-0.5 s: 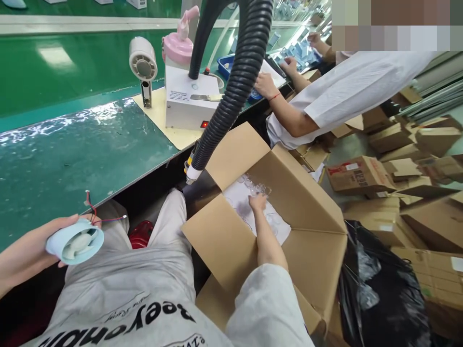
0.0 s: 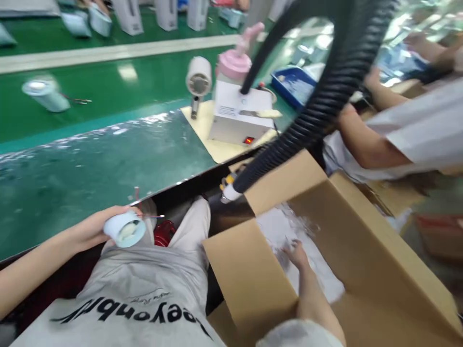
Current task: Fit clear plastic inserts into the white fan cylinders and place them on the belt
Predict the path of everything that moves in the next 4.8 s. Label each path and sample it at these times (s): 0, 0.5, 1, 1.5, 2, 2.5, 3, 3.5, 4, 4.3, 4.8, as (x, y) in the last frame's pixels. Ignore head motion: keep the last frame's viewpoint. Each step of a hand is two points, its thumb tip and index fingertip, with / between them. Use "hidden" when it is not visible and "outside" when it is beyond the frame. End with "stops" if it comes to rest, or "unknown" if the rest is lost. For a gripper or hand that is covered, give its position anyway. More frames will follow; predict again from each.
white fan cylinder: (124, 228) (123, 226) (120, 251) (127, 250) (133, 237) (131, 238) (129, 246) (126, 248) (151, 228) (206, 211) (208, 216)
clear plastic insert: (288, 225) (265, 227) (150, 221) (159, 224) (145, 236) (145, 240) (140, 247) (137, 249) (160, 233) (208, 220) (214, 228)
left hand: (136, 212)/(139, 217) (128, 197)/(132, 217) (137, 236)/(134, 242) (140, 235)/(137, 245) (135, 259)/(148, 224) (123, 261)/(148, 219) (118, 275)/(144, 227) (116, 277)/(142, 229) (138, 253)/(162, 205) (206, 217)/(215, 194) (202, 228)/(214, 199)

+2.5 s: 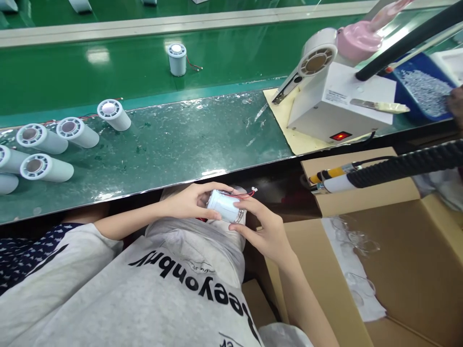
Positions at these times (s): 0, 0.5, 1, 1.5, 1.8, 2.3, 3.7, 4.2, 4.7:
white fan cylinder: (223, 205) (225, 211) (224, 212) (235, 201) (280, 198) (290, 203) (239, 198) (233, 198) (228, 198)
clear plastic insert: (236, 210) (237, 214) (236, 215) (246, 207) (282, 207) (292, 216) hidden hidden hidden
clear plastic insert: hidden hidden hidden hidden hidden hidden hidden (383, 246) (430, 267)
large open cardboard box: (376, 260) (376, 260) (376, 260) (376, 260) (376, 260) (376, 260) outside (383, 264) (383, 264)
left hand: (222, 222)/(237, 191) (219, 233)/(242, 197) (217, 234)/(241, 199) (232, 219)/(248, 182) (293, 203)/(292, 184) (292, 213)/(294, 188) (245, 194)/(244, 193) unknown
right hand: (228, 224)/(230, 206) (232, 226)/(235, 205) (239, 215)/(236, 204) (256, 199)/(242, 199) (299, 203)/(275, 200) (318, 210)/(292, 206) outside (386, 231)/(388, 233) outside/(403, 255)

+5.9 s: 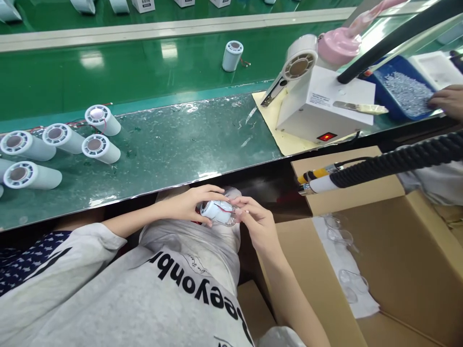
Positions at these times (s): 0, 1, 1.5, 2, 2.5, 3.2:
white fan cylinder: (217, 211) (221, 217) (222, 219) (223, 221) stops
clear plastic insert: (231, 213) (233, 220) (235, 223) stops
left hand: (214, 227)/(229, 203) (213, 237)/(237, 204) (213, 238)/(238, 206) (212, 239)/(240, 208) (216, 237)/(235, 207) (215, 238)/(237, 202)
right hand: (233, 207)/(234, 221) (229, 231)/(233, 212) (236, 217)/(234, 211) (243, 205)/(228, 215) (247, 209)/(223, 217) (233, 236)/(228, 210)

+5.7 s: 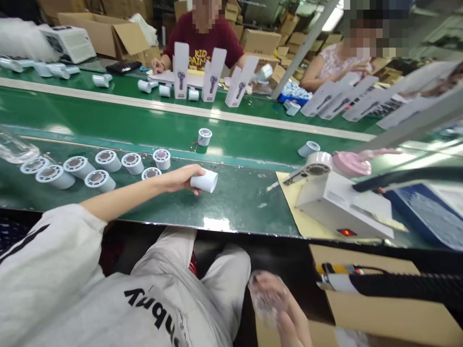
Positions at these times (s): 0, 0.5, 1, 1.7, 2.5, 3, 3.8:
white fan cylinder: (205, 180) (220, 261) (233, 267) (234, 270) (235, 277) stops
clear plastic insert: (264, 297) (242, 262) (248, 275) (245, 279) (247, 288) (249, 290) (245, 288)
left hand: (208, 176)/(205, 180) (230, 264)/(231, 262) (227, 289)/(246, 265) (223, 293)/(252, 262) (221, 295)/(251, 268) (224, 294)/(250, 268) (223, 292)/(251, 263)
right hand: (277, 302)/(258, 281) (231, 270)/(229, 267) (251, 264)/(252, 288) (237, 293)/(243, 267) (254, 279)/(242, 275) (258, 269)/(229, 285) (238, 299)/(239, 267)

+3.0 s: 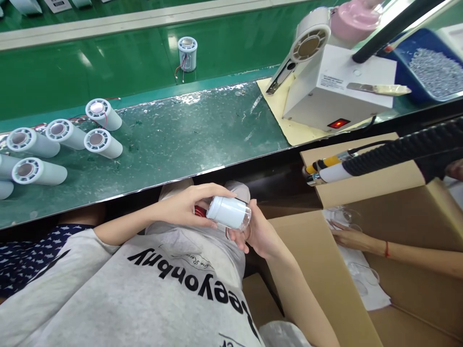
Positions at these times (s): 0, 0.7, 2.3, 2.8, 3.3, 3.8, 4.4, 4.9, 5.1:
white fan cylinder: (227, 212) (228, 212) (166, 58) stops
white fan cylinder: (103, 114) (103, 114) (142, 112) (195, 180) (210, 199) (217, 192) (221, 196) (221, 206) (223, 208)
clear plastic insert: hidden hidden hidden (369, 242) (239, 204) (231, 199) (234, 202) (234, 209) (235, 212)
left hand: (219, 229)/(239, 197) (217, 228)/(239, 192) (154, 113)/(147, 111) (201, 160)/(202, 174) (227, 186)/(221, 195) (224, 204)/(227, 184) (221, 210)/(230, 184) (215, 228)/(239, 192) (214, 230)/(239, 194)
right hand: (247, 195)/(225, 219) (233, 228)/(230, 200) unknown

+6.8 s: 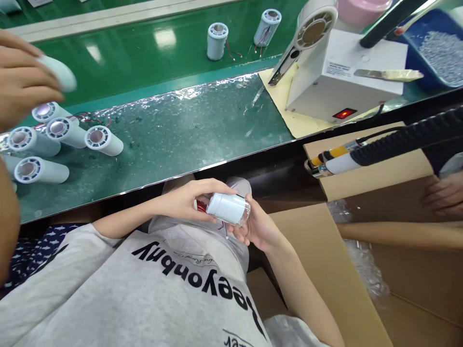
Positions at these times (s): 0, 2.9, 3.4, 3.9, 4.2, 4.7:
white fan cylinder: (227, 207) (189, 46) stops
white fan cylinder: hidden (118, 106) (195, 181) (203, 187) (205, 186) (209, 199)
clear plastic insert: hidden hidden (270, 193) (203, 247) (198, 244) (234, 190)
left hand: (218, 225)/(240, 195) (133, 103)/(124, 107) (202, 162)/(204, 171) (210, 170)/(212, 175) (215, 168)/(215, 176) (221, 192)/(220, 194)

